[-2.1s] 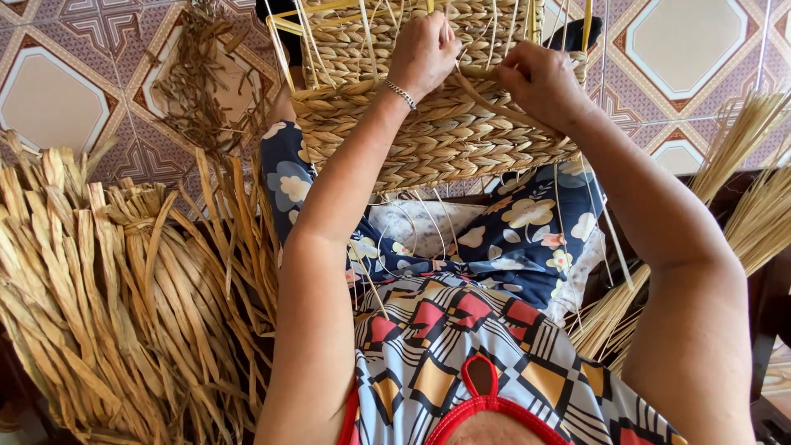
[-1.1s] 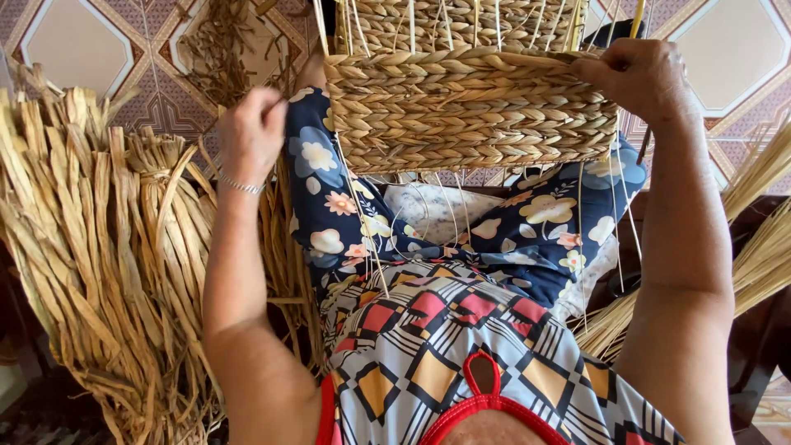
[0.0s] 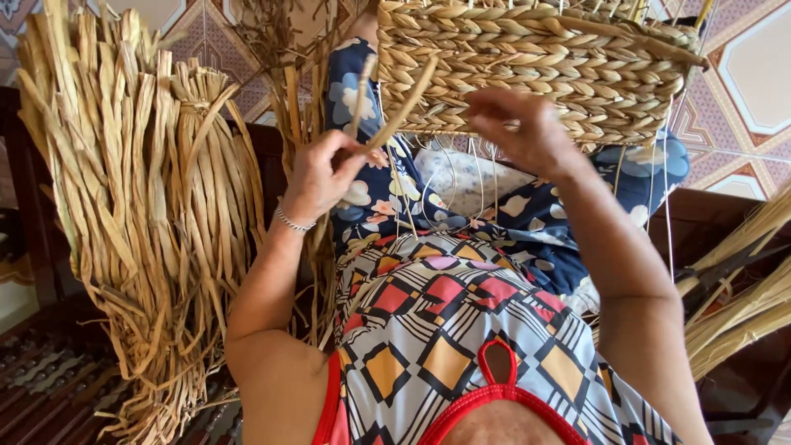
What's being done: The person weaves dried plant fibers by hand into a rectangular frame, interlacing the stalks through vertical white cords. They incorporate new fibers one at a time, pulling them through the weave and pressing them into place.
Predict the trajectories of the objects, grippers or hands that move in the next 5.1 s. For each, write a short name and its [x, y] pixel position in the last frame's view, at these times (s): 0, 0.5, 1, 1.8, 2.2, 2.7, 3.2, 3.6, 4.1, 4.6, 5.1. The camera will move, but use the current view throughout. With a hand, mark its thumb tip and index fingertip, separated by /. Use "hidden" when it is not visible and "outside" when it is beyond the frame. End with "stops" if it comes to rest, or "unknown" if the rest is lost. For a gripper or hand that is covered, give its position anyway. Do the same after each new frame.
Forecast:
woven rectangular basket: [525, 62] [525, 62] [523, 26] [545, 21] [533, 21] [521, 27] [513, 28] [527, 24] [517, 32] [523, 26] [510, 31]
long dried fiber stalk: [386, 133] [513, 124] outside [742, 6] [696, 20] [612, 12] [632, 33] [636, 32] [612, 49] [613, 31] outside
long dried fiber stalk: [357, 111] [516, 135] [487, 122] [443, 102] stops
left hand: [361, 152]/[353, 151] [458, 130]/[457, 122] outside outside outside outside [588, 18]/[562, 9] outside outside outside outside
right hand: [476, 118]/[472, 96] [771, 22]/[732, 28] outside outside outside [634, 10]/[639, 17] outside [639, 5]/outside [608, 14]/[623, 16] [615, 39]/[635, 29] outside

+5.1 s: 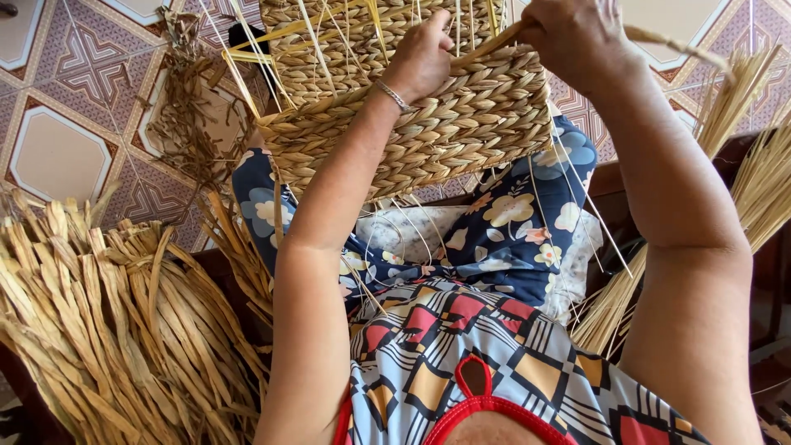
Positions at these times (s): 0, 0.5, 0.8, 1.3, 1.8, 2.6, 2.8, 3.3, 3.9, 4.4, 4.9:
woven rectangular basket: [402, 101] [403, 100] [406, 98] [402, 100] [398, 102] [397, 105] [398, 104] [399, 108] [395, 103] [411, 104] [415, 120]
long dried fiber stalk: [550, 22] [534, 22] [514, 37] [543, 76] [484, 58] [539, 83] [543, 80] [541, 84] [532, 80] [522, 56] [526, 69]
long dried fiber stalk: [277, 216] [277, 216] [277, 216] [277, 216] [277, 216] [277, 216] [277, 216] [277, 216] [277, 216] [277, 216] [289, 243]
left hand: [444, 51]/[453, 43] [495, 67]/[467, 50] [469, 59]/[459, 53] [453, 54]/[446, 51] [453, 28]/[457, 29] [489, 72]/[471, 65] [476, 47]/[470, 46] [471, 52]/[460, 48] [448, 26]/[451, 39] [367, 40]/[366, 45] [322, 223]/[285, 207]
right hand: [516, 29]/[528, 28] [511, 32]/[535, 20] [509, 44]/[522, 17] [468, 51]/[494, 35] [495, 78]/[492, 61] [512, 11]/[516, 12] [501, 39]/[515, 42] [495, 51]/[522, 51] [516, 55]/[530, 54] [532, 42]/[545, 49] [548, 41]/[560, 43]

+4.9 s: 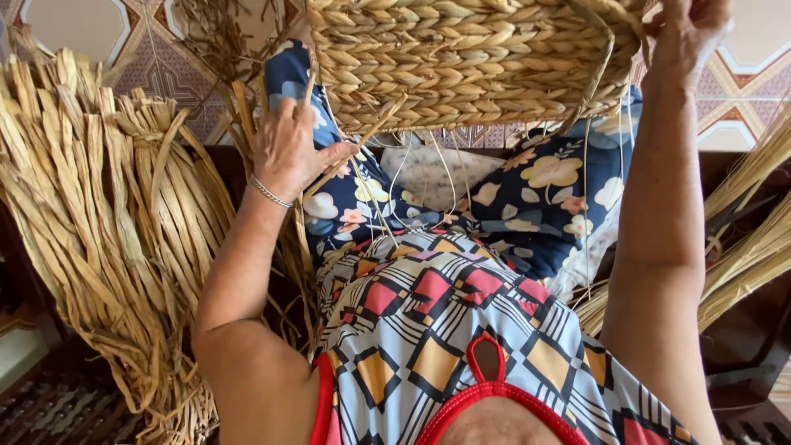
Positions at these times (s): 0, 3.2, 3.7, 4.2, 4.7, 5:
woven rectangular basket: [470, 52] [472, 40] [448, 27] [460, 4] stops
long dried fiber stalk: [624, 15] [717, 56] [717, 56] outside hidden hidden
long dried fiber stalk: [328, 173] [777, 207] outside outside outside outside
left hand: [347, 153]/[308, 126] [508, 141]/[515, 128] outside outside outside outside
right hand: outside [774, 224]/outside [697, 16]/[696, 18] outside outside outside

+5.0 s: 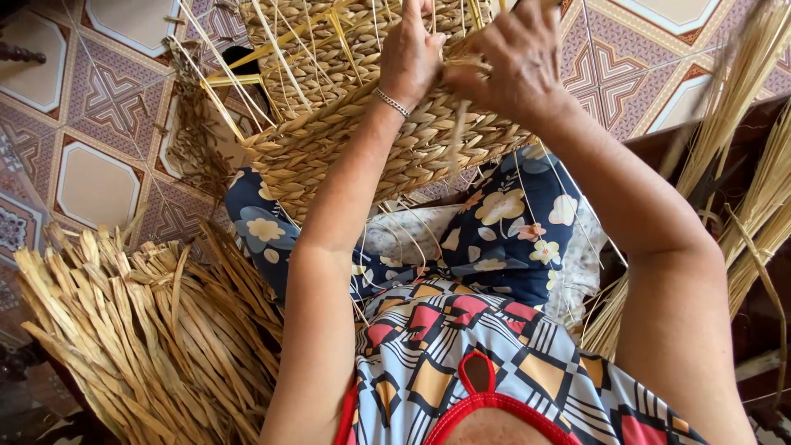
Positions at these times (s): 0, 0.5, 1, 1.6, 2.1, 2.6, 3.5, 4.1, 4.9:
long dried fiber stalk: [482, 49] [502, 44] [585, 31] [616, 26] [603, 59] [593, 45] outside outside [487, 31]
left hand: [435, 28]/outside [457, 33]/[469, 35] [498, 54]/[464, 57] [463, 54]/[455, 56] [442, 14]/[448, 17] [449, 30]/[445, 17] [462, 32]/[458, 23] [448, 21]/[427, 12] [464, 35]/[452, 35]
right hand: [464, 64]/[484, 49] [510, 42]/[510, 37] [511, 11]/[519, 16] [477, 39]/[513, 23] [595, 41]/[594, 47] [589, 19]/outside outside [467, 12]/[476, 11] [481, 25]/[504, 21]

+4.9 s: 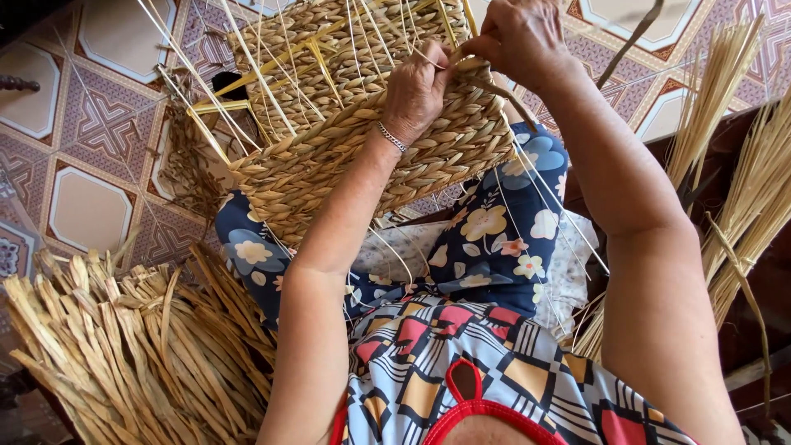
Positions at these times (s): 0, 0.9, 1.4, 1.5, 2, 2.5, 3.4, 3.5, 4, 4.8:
woven rectangular basket: [365, 124] [370, 125] [365, 125] [372, 124] [375, 122] [379, 126] [388, 116] [386, 118] [381, 118] [375, 117]
long dried fiber stalk: [476, 56] [561, 41] [460, 21] [457, 23] [447, 19] [434, 26] [392, 22] [393, 16] [467, 27] [515, 47]
left hand: [454, 60]/[443, 60] [469, 69]/[477, 45] [466, 36]/[456, 37] [465, 33]/[454, 27] [455, 32]/[444, 14] [446, 57]/[438, 35] [419, 66]/[406, 44] [423, 64]/[406, 42] [470, 62]/[468, 70] [477, 63]/[473, 48]
right hand: [470, 50]/[492, 46] [520, 74]/[523, 63] [499, 1]/[502, 8] [488, 49]/[491, 66] [503, 74]/[490, 78] [492, 143]/[501, 104] [478, 151]/[477, 117] [473, 148]/[475, 116] [496, 40]/[483, 35] [545, 12]/[543, 0]

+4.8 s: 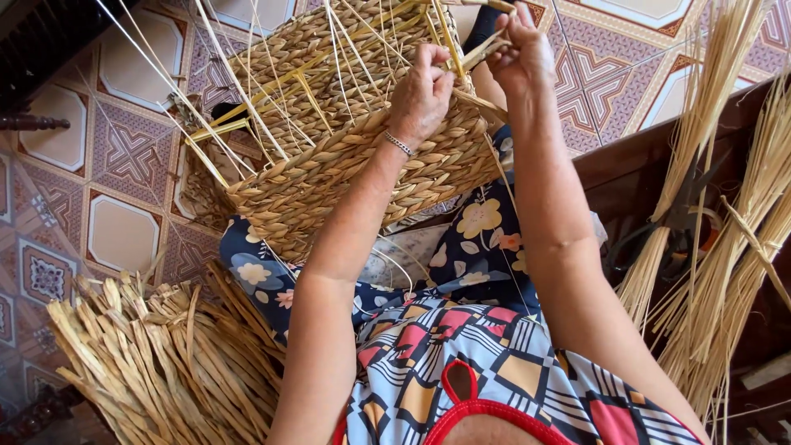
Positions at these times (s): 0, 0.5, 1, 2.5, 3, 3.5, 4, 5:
long dried fiber stalk: [484, 49] [503, 57] [502, 41] [467, 36] [431, 26] [437, 72] [322, 194] [292, 102]
left hand: [447, 70]/[441, 56] [476, 59]/[476, 39] [478, 59]/[474, 45] [472, 104]/[472, 93] [452, 46]/[412, 12] [448, 122]/[451, 115] [302, 204]/[316, 193] [419, 79]/[426, 84]
right hand: [512, 11]/outside [538, 31]/[540, 15] [587, 22]/[584, 6] [465, 47]/[471, 39] [465, 33]/[447, 57] [458, 43]/[461, 38] [446, 99]/[435, 65] [432, 60]/[433, 54]

